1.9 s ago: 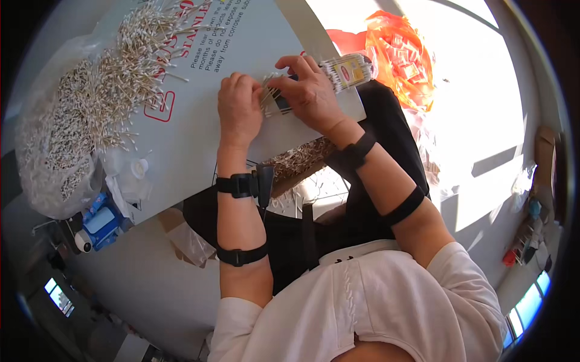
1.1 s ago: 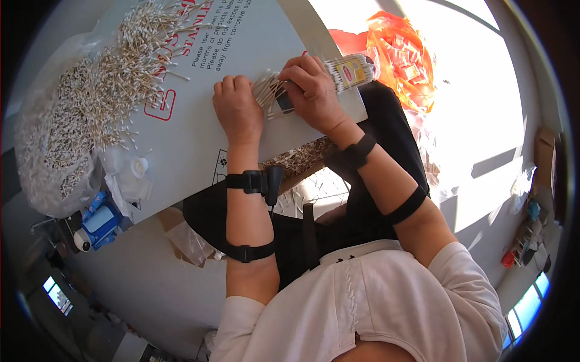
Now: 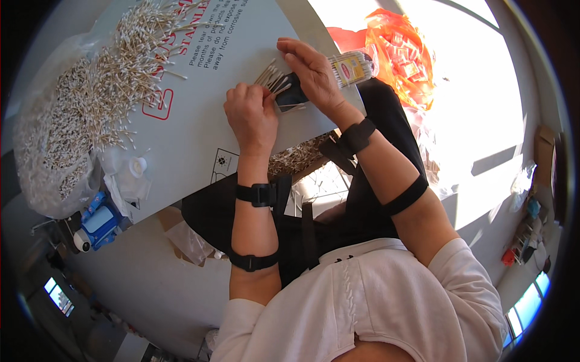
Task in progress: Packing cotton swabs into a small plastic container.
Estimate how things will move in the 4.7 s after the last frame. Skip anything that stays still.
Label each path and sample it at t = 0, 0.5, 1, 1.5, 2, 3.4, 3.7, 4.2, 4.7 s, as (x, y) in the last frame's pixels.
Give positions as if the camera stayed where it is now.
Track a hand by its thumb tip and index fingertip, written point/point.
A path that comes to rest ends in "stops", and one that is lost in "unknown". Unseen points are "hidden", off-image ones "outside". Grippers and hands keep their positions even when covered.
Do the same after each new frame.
bunch of cotton swabs: (273, 81) (276, 92) (275, 94) (270, 94) (270, 96) (281, 95) (280, 94) (281, 94) (287, 92)
left hand: (271, 98)/(267, 96) (275, 111)/(266, 95) (248, 79)/(231, 62) (264, 113)/(260, 106) (253, 105)/(249, 104) (282, 102)/(259, 77) (279, 100)/(256, 76) (252, 94)/(243, 83) (269, 97)/(268, 91)
right hand: (288, 55)/(281, 46) (270, 62)/(261, 54) (291, 70)/(285, 53) (290, 103)/(288, 99) (291, 104)/(287, 100) (316, 64)/(304, 52) (312, 70)/(302, 56) (325, 81)/(315, 77) (297, 121)/(308, 121)

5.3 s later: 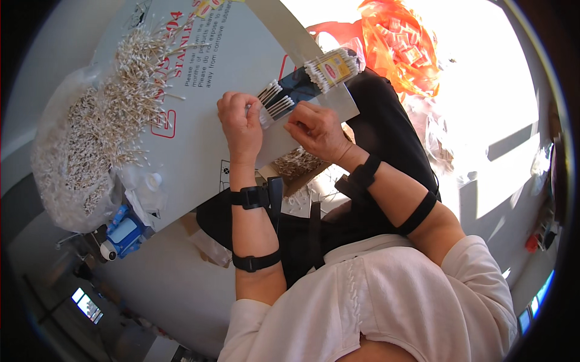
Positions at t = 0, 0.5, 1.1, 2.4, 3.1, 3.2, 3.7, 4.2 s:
single cotton swab: (258, 103) (227, 103) hidden hidden hidden hidden hidden hidden
left hand: (259, 104)/(256, 102) (226, 106)/(230, 103) (256, 145)/(254, 144) (183, 119)/(183, 121) (234, 99)/(232, 97) (224, 104)/(219, 101) (238, 144)/(235, 146) (178, 108)/(176, 115)
right hand: (289, 128)/(298, 125) (290, 127)/(298, 125) (296, 108)/(303, 111) stops

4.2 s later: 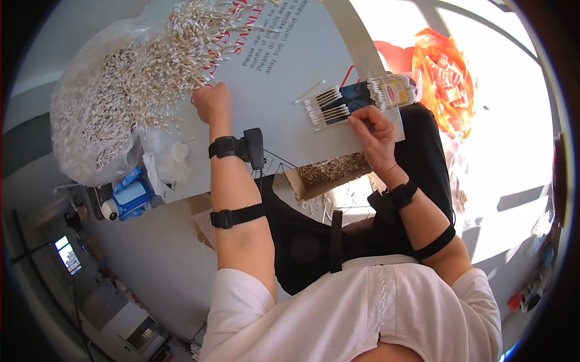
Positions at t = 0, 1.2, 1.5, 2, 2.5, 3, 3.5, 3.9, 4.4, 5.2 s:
left hand: (222, 85)/(218, 92) (297, 87)/(291, 71) (295, 87)/(290, 71) (326, 118)/(315, 87) (217, 58)/(213, 65) (217, 78)/(217, 84) (281, 100)/(278, 95) (282, 80)/(282, 75) (276, 79)/(270, 75) (309, 83)/(309, 83)
right hand: (349, 118)/(354, 123) (337, 83)/(331, 71) (339, 82)/(334, 69) (353, 77)/(338, 68) (350, 89)/(346, 82) (348, 88)/(344, 83) (346, 86)/(343, 83) (346, 87)/(343, 83) (349, 86)/(346, 82) (353, 84)/(347, 75)

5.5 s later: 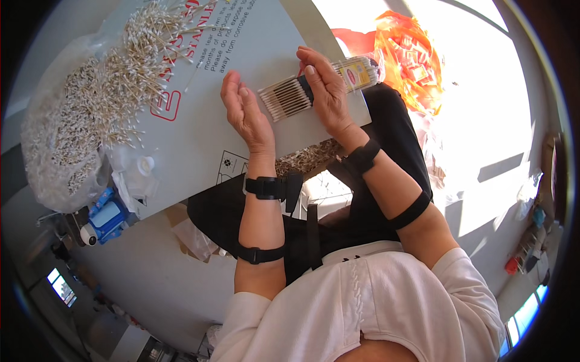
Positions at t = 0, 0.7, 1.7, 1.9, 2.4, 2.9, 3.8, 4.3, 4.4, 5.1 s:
left hand: (246, 84)/(240, 70) (251, 87)/(245, 72) (310, 113)/(283, 78) stops
right hand: (306, 66)/(300, 53) (297, 70)/(291, 57) (322, 102)/(318, 97) (320, 103)/(316, 101) (317, 105)/(315, 103) (313, 99)/(309, 94) (316, 104)/(310, 96) (316, 102)/(309, 91) (315, 102)/(308, 88) (312, 96)/(307, 86)

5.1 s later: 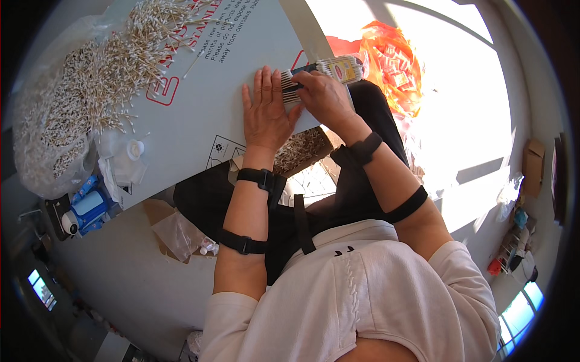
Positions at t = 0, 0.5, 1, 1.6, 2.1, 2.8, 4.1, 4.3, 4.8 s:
bunch of cotton swabs: (287, 88) (287, 87) (287, 87) (288, 87) (287, 87) (287, 88) (308, 81) (313, 80) (306, 80)
right hand: (301, 90)/(297, 81) (307, 95)/(306, 96) (307, 97)/(305, 96) (306, 94)/(300, 88) (302, 90)/(297, 82) (300, 90)/(294, 76) (326, 83)/(324, 55) (325, 83)/(323, 56) (348, 56)/(345, 42)

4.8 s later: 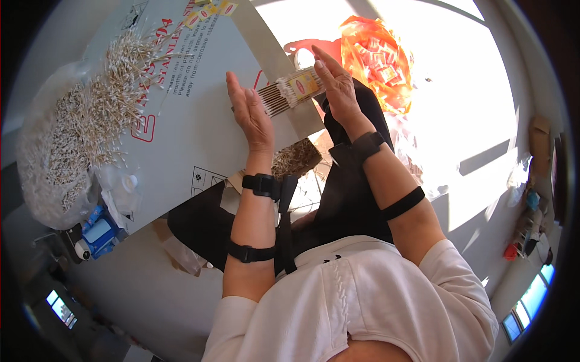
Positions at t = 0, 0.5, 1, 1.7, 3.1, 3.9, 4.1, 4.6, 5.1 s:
bunch of cotton swabs: (272, 99) (277, 96) (280, 96) (284, 91) hidden hidden hidden hidden hidden
clear plastic swab pack with yellow label: (303, 85) (300, 87) (305, 87) (302, 84) (316, 78) (319, 75) (320, 76) (344, 63) (323, 109)
left hand: (256, 89)/(234, 71) (251, 84)/(239, 69) (257, 84)/(251, 65) (272, 94)/(254, 79) (264, 91)/(263, 85) (259, 88)/(272, 88) (257, 88)/(272, 87) (282, 90)/(283, 84) (295, 126)/(309, 118)
right hand: (315, 64)/(311, 49) (309, 67)/(300, 60) (315, 66)/(305, 60) (309, 69)/(315, 57) (309, 71)/(309, 60) (312, 68)/(308, 60) (311, 69)/(308, 60) (339, 53)/(338, 47) (312, 94)/(302, 96)

